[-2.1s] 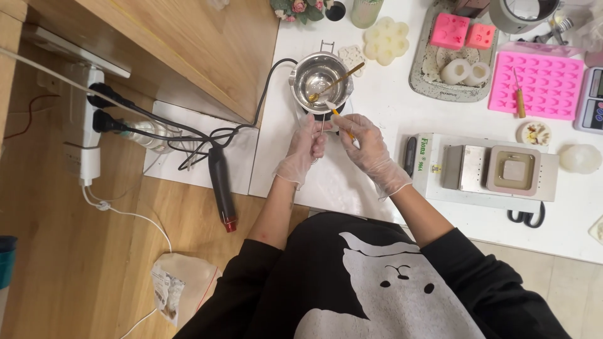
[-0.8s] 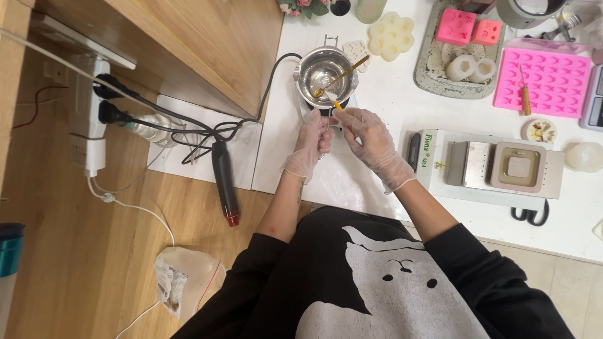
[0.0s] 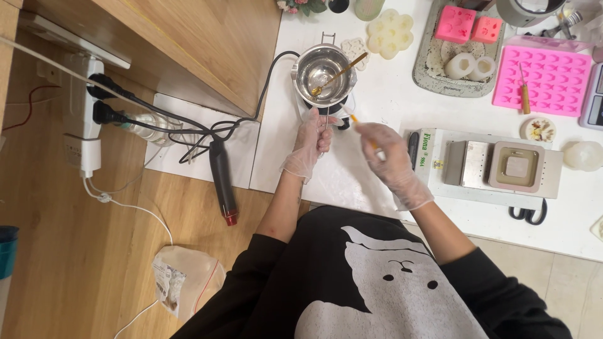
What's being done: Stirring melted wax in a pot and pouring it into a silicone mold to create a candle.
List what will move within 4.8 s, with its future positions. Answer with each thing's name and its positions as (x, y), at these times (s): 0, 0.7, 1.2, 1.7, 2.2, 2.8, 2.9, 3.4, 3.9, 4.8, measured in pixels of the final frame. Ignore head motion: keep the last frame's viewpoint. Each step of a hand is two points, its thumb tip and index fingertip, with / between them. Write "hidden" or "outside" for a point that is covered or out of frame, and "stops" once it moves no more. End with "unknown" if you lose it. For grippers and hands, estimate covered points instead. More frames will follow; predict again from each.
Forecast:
small spatula with yellow handle: (361, 128) (354, 110) (363, 113) (380, 111) (458, 121) (442, 131) (402, 121) (359, 102) (369, 108) (368, 98)
left hand: (313, 107)/(334, 123) (316, 106)/(336, 121) (316, 106)/(336, 122) (315, 106)/(336, 122) (312, 101)/(326, 111) (305, 115)/(314, 121) (311, 114)/(323, 123) (317, 114)/(337, 126) stops
right hand: (359, 141)/(352, 130) (369, 110)/(360, 108) (378, 111)/(371, 114) (397, 112)/(390, 113) (487, 135)/(471, 126) (466, 146)/(461, 133) (419, 133)/(415, 125) (371, 108)/(367, 103) (377, 114)/(375, 111) (384, 98)/(376, 97)

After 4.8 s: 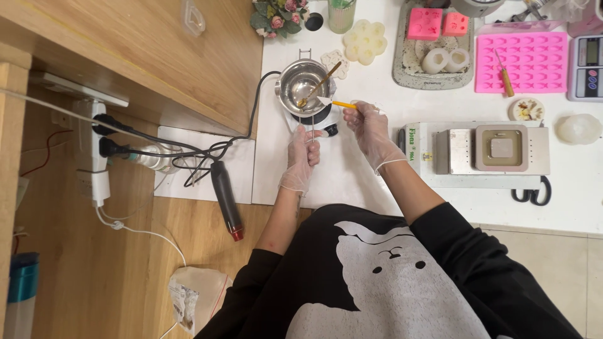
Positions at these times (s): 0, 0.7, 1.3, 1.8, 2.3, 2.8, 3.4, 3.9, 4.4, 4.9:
steel melting pot with wire handle: (305, 89) (304, 89) (305, 86) (311, 65) stops
small spatula with yellow handle: (346, 105) (351, 110) (344, 109) (345, 103) (356, 108) (353, 107) (348, 91) (357, 101) (353, 96) (348, 94)
left hand: (299, 125)/(319, 135) (299, 126)/(318, 136) (297, 122)/(316, 133) (296, 111)/(317, 128) stops
right hand: (361, 104)/(354, 104) (363, 107)/(361, 110) (358, 115)/(352, 108) (360, 110)/(356, 110) (368, 112)/(367, 115) (368, 112)/(364, 113) (362, 87)/(356, 87) (373, 99)/(366, 98) (371, 94)/(364, 94) (366, 91)/(358, 90)

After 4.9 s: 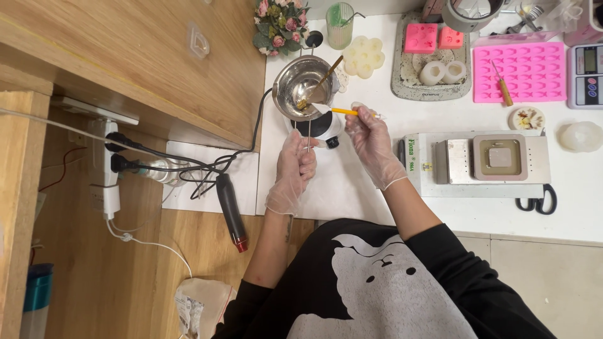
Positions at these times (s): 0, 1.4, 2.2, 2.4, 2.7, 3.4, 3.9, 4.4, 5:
steel melting pot with wire handle: (305, 88) (302, 88) (299, 85) (298, 87) (297, 88) (312, 88) (314, 84) (322, 88) (300, 96)
small spatula with yellow handle: (346, 112) (357, 116) (361, 115) (373, 102) (388, 99) (352, 103) (356, 104) (358, 113) (382, 129)
left hand: (292, 129)/(315, 145) (292, 130)/(313, 143) (289, 128)/(310, 141) (288, 129)/(309, 142) (287, 130)/(309, 144) (301, 130)/(325, 145) (303, 128)/(327, 141) (310, 130)/(330, 144) (292, 132)/(312, 146)
right hand: (363, 109)/(356, 108) (374, 112)/(367, 112) (378, 112)/(372, 111) (389, 109)/(385, 103) (408, 114)/(411, 102) (370, 105)/(362, 99) (367, 116)/(365, 105) (369, 120)/(367, 114) (403, 134)/(397, 126)

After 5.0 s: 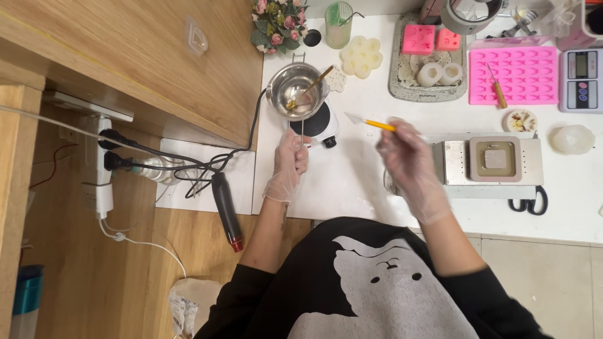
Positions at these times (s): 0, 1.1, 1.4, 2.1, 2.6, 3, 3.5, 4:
steel melting pot with wire handle: (298, 91) (304, 107) (304, 105) (308, 105) (308, 106) (310, 107) (314, 107) (308, 107)
small spatula with yellow handle: (380, 125) (446, 168) (341, 146) (344, 133) (344, 133) (343, 135) (334, 122) (338, 109)
left hand: (289, 128)/(309, 142) (298, 143)/(306, 146) (311, 147)/(315, 147) (323, 145)/(323, 148) (321, 146)/(322, 149) (322, 148)/(323, 150) (324, 149)/(324, 152) (318, 145)/(317, 149)
right hand: (401, 131)/(394, 123) (449, 173)/(452, 171) (340, 150)/(343, 147) (342, 137)/(346, 135) (345, 141)/(349, 139) (341, 138)/(344, 136) (334, 125)/(335, 123) (337, 113)/(339, 112)

